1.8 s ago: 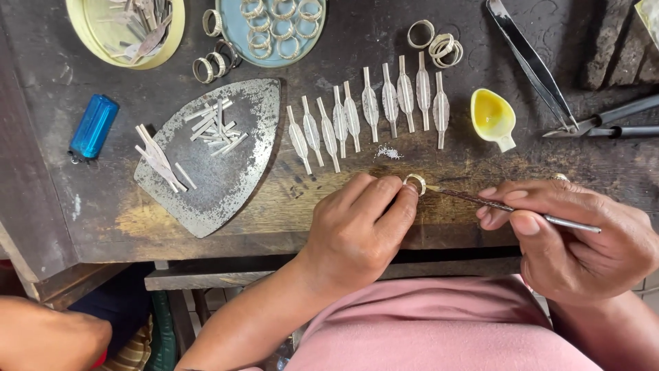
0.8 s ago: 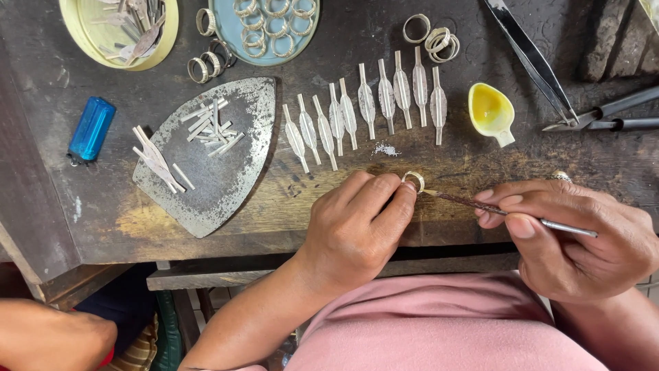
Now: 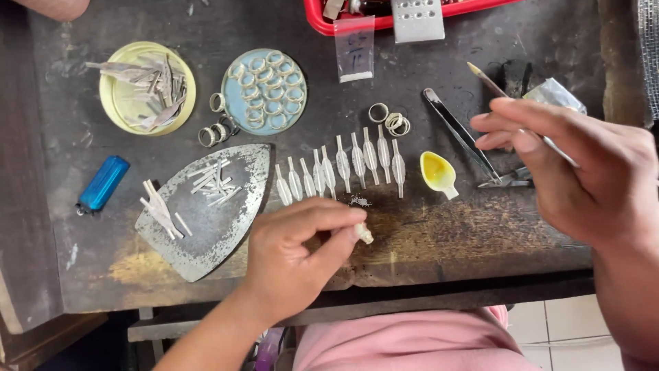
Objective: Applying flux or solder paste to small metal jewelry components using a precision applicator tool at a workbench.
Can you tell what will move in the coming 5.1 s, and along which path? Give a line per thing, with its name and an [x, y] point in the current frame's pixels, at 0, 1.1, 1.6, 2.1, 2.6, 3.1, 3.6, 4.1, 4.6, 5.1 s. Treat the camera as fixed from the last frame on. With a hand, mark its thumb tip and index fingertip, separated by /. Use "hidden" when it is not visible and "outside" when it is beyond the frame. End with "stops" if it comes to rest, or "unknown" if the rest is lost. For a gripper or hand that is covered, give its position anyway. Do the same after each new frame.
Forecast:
silver filigree ring: [364, 233] [355, 203] [382, 237] [384, 242] stops
thin brown applicator brush: [522, 114] [517, 118] [488, 216] [489, 232] stops
metal tweezers: [460, 134] [472, 127] [486, 232] [475, 249] [474, 249] [475, 250] stops
left hand: [356, 229]/[366, 222] [352, 199]/[358, 187] [376, 235]/[390, 230] [386, 241]/[395, 236] [388, 246]/[397, 239] [387, 244]/[395, 241] stops
right hand: [519, 129]/[497, 106] [475, 139]/[484, 108] [474, 251]/[473, 220] [471, 264]/[473, 242] [468, 265]/[469, 241] stops

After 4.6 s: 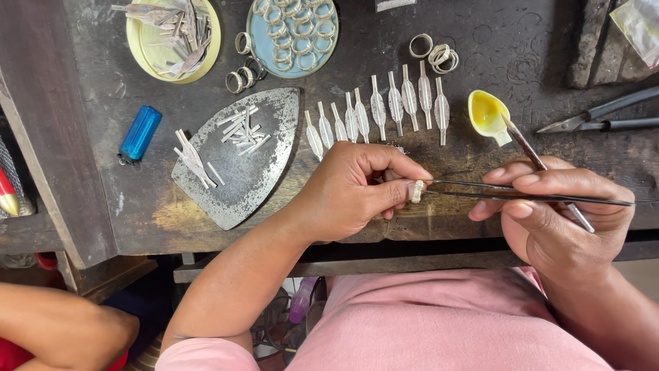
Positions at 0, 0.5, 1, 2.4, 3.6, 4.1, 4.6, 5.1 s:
silver filigree ring: [418, 191] [418, 191] [419, 186] [410, 181] [406, 183] [401, 177] [414, 181] [416, 183]
thin brown applicator brush: [548, 174] [547, 173] [554, 175] [561, 160] [546, 158] [545, 161] [543, 164] [536, 165]
metal tweezers: [530, 196] [531, 195] [535, 197] [556, 178] [538, 172] [537, 173] [538, 178] [532, 180]
left hand: [419, 189]/[429, 184] [416, 188]/[428, 182] [414, 181]/[424, 174] [409, 178]/[418, 168] [409, 183]/[413, 183] [402, 178]/[408, 182] [413, 176]/[423, 166] [415, 178]/[425, 168]
right hand: [516, 211]/[522, 185] [514, 213]/[523, 185] [516, 213]/[526, 185] [535, 196]/[542, 167] [532, 188]/[527, 162] [530, 186]/[523, 162] [524, 194]/[522, 169] [519, 198]/[517, 172]

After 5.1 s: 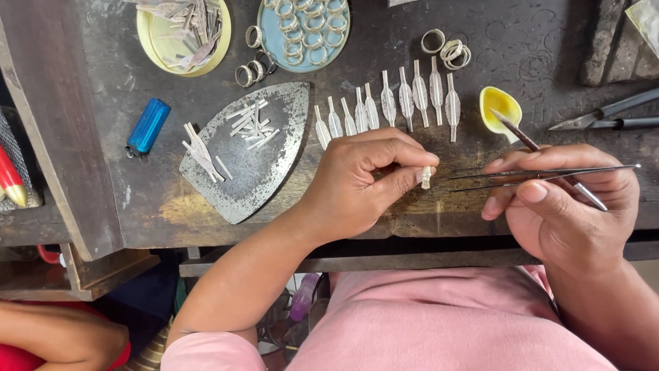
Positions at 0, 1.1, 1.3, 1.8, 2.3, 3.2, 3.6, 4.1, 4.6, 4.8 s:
silver filigree ring: [426, 177] [426, 178] [425, 179] [425, 179] [426, 179] [424, 172] [425, 170] [424, 171] [412, 156] [406, 152]
thin brown applicator brush: [549, 160] [548, 158] [548, 159] [548, 160] [548, 160] [554, 156] [554, 157] [553, 159] outside [594, 26]
metal tweezers: [544, 175] [543, 174] [542, 175] [543, 175] [543, 176] [551, 171] [551, 171] [550, 172] outside [568, 12]
left hand: [425, 172]/[437, 162] [423, 174]/[433, 166] [425, 175]/[432, 168] [423, 174]/[434, 169] [426, 174]/[433, 170] [418, 164]/[423, 164] [420, 162]/[427, 155] [418, 159]/[426, 155] [409, 154]/[413, 148] [405, 149]/[412, 144]
right hand: [531, 193]/[529, 167] [527, 191]/[528, 165] [528, 191]/[526, 166] [529, 194]/[525, 165] [529, 194]/[525, 168] [538, 188]/[535, 161] [536, 187]/[536, 163] [534, 188]/[535, 164] outside [546, 40]/[569, 15]

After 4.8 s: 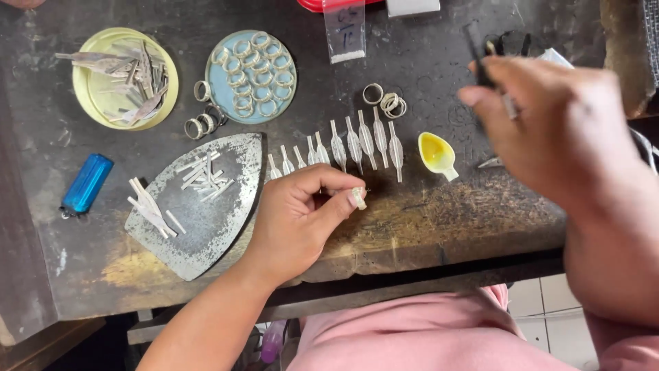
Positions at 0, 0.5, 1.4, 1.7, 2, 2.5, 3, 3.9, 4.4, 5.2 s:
silver filigree ring: [358, 198] [350, 190] [358, 195] [361, 196] [365, 196] [374, 188] [383, 203] [387, 211] stops
thin brown applicator brush: [502, 85] [477, 86] [518, 165] [513, 158] [507, 157] [511, 157] [508, 191] [463, 203] [462, 205] [485, 202]
metal tweezers: [482, 70] [459, 99] [466, 106] stops
left hand: [358, 196]/[363, 191] [353, 189]/[358, 179] [361, 190]/[366, 184] [361, 190]/[366, 182] [360, 191]/[363, 185] [373, 193]/[368, 191] [374, 206]/[376, 207] [379, 209]/[380, 211] stops
right hand: [467, 95]/[483, 75] [443, 101]/[463, 88] [504, 164]/[506, 154] [499, 150]/[498, 154] [493, 151]/[497, 152] [501, 149]/[504, 152] [506, 194]/[500, 189] [453, 205]/[450, 196] [453, 209]/[448, 195] [481, 209]/[472, 190]

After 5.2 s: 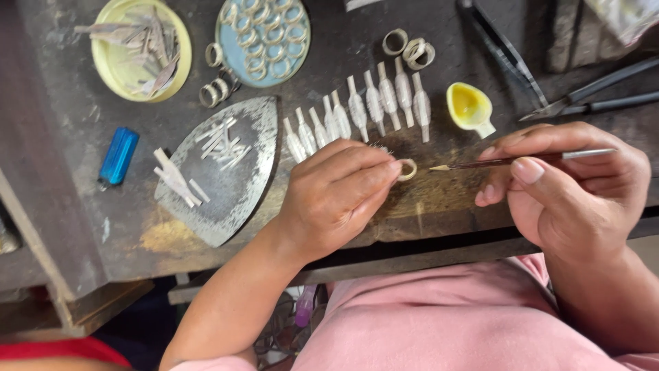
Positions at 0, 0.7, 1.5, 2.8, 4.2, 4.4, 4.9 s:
silver filigree ring: [406, 170] [398, 150] [394, 151] [329, 101] [344, 113] [343, 113] [360, 133]
thin brown applicator brush: [522, 160] [548, 111] [556, 158] [492, 157] [440, 141] [440, 143] [442, 147]
left hand: [397, 169]/[399, 169] [399, 161]/[392, 157] [387, 163]/[388, 158] [335, 116]/[326, 114] [351, 127]/[337, 125] [348, 125]/[334, 123] [362, 143]/[354, 147]
right hand: [516, 167]/[507, 147] [531, 104]/[530, 107] [525, 157]/[527, 148] [500, 159]/[487, 144] [440, 135]/[439, 134] [442, 139]/[438, 134] [448, 151]/[440, 142]

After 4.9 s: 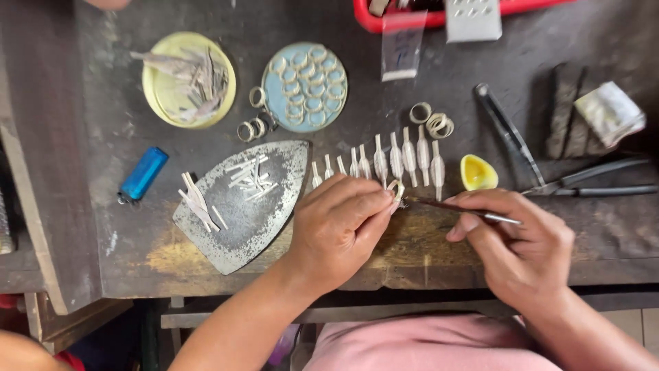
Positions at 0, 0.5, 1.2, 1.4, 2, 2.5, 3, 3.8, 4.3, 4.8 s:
silver filigree ring: [395, 191] [408, 236] [411, 225] stops
thin brown applicator brush: [461, 210] [496, 215] [492, 215] [490, 218] [492, 218] [493, 222] stops
left hand: [395, 199]/[391, 203] [413, 244]/[406, 250] [411, 230]/[408, 236] stops
right hand: [466, 214]/[460, 206] [518, 217]/[498, 209] [511, 211]/[493, 210] [504, 216]/[492, 215] [505, 216]/[496, 215] [504, 220]/[494, 216] stops

